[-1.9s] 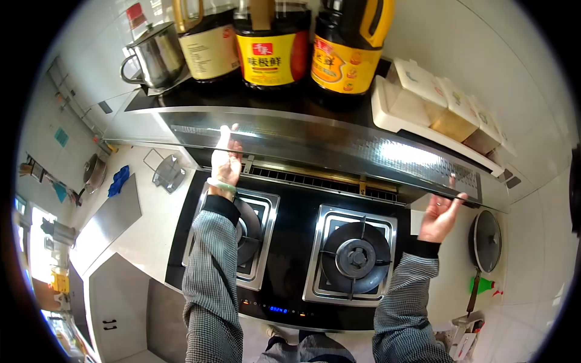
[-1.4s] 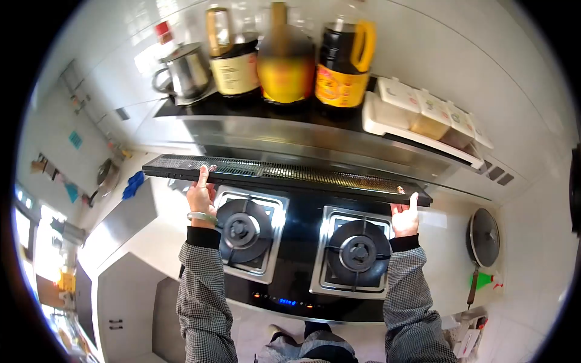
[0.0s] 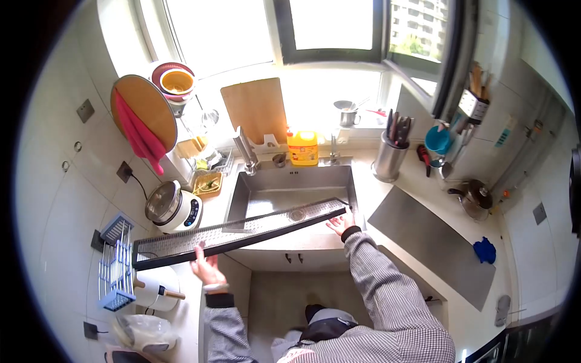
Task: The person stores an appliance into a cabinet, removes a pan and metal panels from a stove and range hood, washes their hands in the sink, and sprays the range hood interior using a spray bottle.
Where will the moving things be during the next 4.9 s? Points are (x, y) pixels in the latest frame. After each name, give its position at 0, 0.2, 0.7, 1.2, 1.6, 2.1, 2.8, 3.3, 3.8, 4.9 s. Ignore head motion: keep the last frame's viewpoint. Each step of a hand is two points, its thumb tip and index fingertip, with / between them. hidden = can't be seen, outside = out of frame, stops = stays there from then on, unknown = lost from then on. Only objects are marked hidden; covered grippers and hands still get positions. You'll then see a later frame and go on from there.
long black mesh filter tray: (243, 233) (253, 224) (273, 219) stops
left hand: (195, 246)/(197, 246) (228, 221)/(227, 220) (251, 215)/(257, 218) (259, 175)/(260, 167) (263, 189)/(262, 183) (264, 193)/(266, 194) (265, 190)/(266, 190) (257, 174)/(260, 176) (260, 177)/(264, 178) (284, 188)/(282, 183)
right hand: (349, 205)/(339, 216) (339, 201)/(324, 207) (317, 186)/(297, 187) (282, 177)/(264, 179) (264, 174)/(252, 180) (263, 180)/(252, 184) (257, 197)/(258, 188) unknown

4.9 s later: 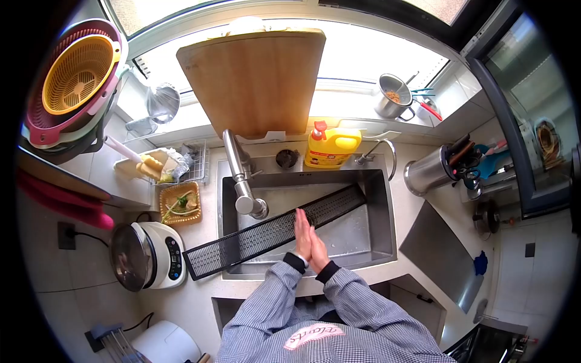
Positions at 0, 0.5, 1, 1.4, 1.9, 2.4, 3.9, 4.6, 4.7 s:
left hand: (308, 224)/(301, 210) (288, 230)/(299, 218) (288, 225)/(305, 215) (297, 219)/(304, 231) (314, 246)/(318, 239) (268, 198)/(268, 191) (267, 208)/(267, 201) (263, 183)/(268, 184) (282, 211)/(279, 209)
right hand: (314, 227)/(303, 221) (297, 241)/(300, 224) (290, 238)/(300, 225) (301, 254)/(300, 243) (305, 219)/(298, 223) (279, 210)/(269, 210) (262, 219)/(264, 208) (304, 213)/(290, 212) (309, 227)/(308, 225)

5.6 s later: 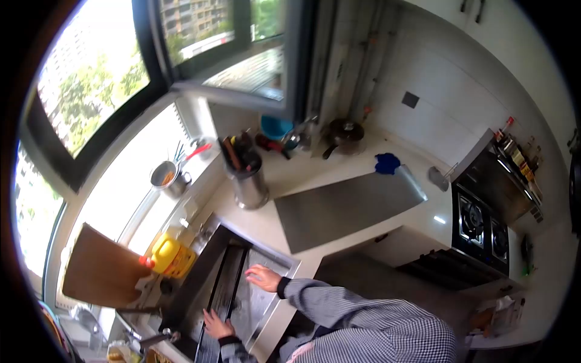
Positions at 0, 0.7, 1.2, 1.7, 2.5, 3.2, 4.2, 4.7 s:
blue cloth: (388, 163) (386, 162) (395, 218) (451, 283) (464, 252) (463, 235) stops
white spray bottle with red nozzle: hidden hidden hidden hidden hidden hidden (400, 252) (407, 268)
left hand: (231, 321)/(215, 312) (294, 267)/(282, 260) (411, 216)/(402, 207) (448, 283)/(447, 277) (471, 293)/(471, 287) (436, 325)/(435, 322) (419, 274)/(405, 274) (415, 276)/(404, 273)
right hand: (247, 278)/(248, 272) (380, 163)/(383, 158) (394, 209)/(383, 209) (449, 278)/(439, 279) (469, 249)/(467, 249) (426, 262)/(427, 255) (405, 249)/(403, 252) (414, 269)/(411, 268)

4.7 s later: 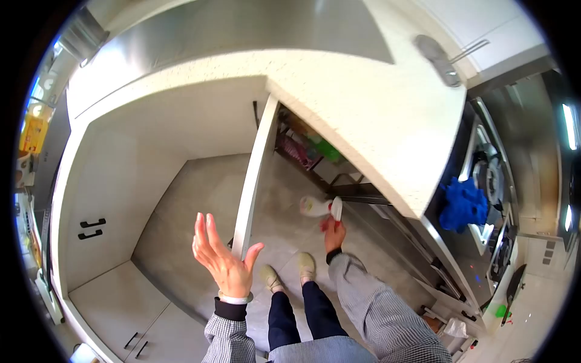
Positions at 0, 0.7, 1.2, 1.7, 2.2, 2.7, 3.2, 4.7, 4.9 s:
white spray bottle with red nozzle: (320, 208) hidden hidden hidden hidden hidden (555, 289) (545, 230) (546, 236)

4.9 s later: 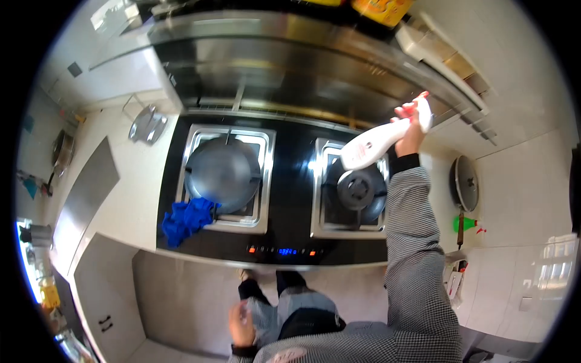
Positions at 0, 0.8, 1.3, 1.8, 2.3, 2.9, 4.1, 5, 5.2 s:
white spray bottle with red nozzle: (379, 141) (410, 167) (394, 150) (399, 145) (413, 147) (409, 149) (338, 119) (266, 100) (250, 96)
left hand: (249, 311)/(248, 305) (312, 274)/(307, 265) (274, 299)/(272, 294) (256, 315)/(252, 311) (253, 316)/(251, 312) unknown
right hand: (415, 102)/(415, 101) (446, 131)/(440, 127) (431, 109)/(426, 108) (435, 109)/(433, 108) (447, 111)/(443, 111) (435, 113)/(432, 113) (353, 63)/(354, 72) (259, 47)/(266, 47) (237, 47)/(246, 47)

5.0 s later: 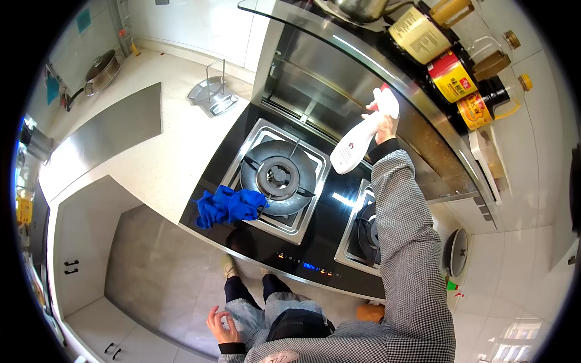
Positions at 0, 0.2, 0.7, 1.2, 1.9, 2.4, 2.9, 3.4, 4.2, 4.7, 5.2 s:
white spray bottle with red nozzle: (360, 138) (352, 129) (331, 110) (325, 107) (360, 164) (385, 187) (396, 197) (388, 192) (416, 195) (431, 212) (438, 219)
left hand: (229, 318)/(227, 316) (223, 317)/(221, 315) (212, 313)/(211, 311) (213, 313)/(211, 311) (221, 317)/(219, 315) (231, 319)/(230, 317) (235, 318)/(234, 316) (235, 320)/(234, 317) (240, 320)/(241, 318) (245, 319)/(245, 317) (253, 314)/(253, 311)
right hand: (377, 94)/(379, 95) (363, 84)/(365, 86) (320, 56)/(329, 59) (314, 48)/(319, 58) (367, 109)/(367, 110) (412, 139)/(407, 147) (422, 154)/(417, 162) (419, 152)/(413, 155) (451, 168)/(448, 170) (464, 190)/(460, 192) (466, 194)/(465, 195)

